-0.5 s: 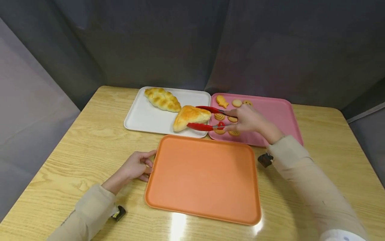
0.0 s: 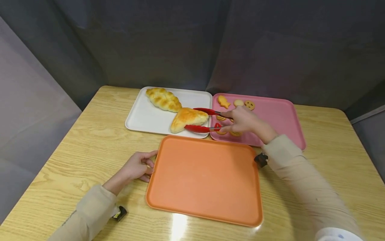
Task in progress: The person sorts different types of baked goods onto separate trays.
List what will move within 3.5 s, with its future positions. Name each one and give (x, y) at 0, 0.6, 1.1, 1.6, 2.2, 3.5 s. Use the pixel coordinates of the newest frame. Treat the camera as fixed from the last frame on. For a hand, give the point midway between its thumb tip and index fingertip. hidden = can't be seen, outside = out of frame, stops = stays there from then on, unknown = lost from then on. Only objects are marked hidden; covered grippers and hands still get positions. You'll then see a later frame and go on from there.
red-tipped metal tongs: (214, 121) (219, 120) (231, 129) (256, 143) (287, 164) (313, 196)
right hand: (225, 124) (232, 123) (245, 132) (271, 149) (298, 171) (327, 203)

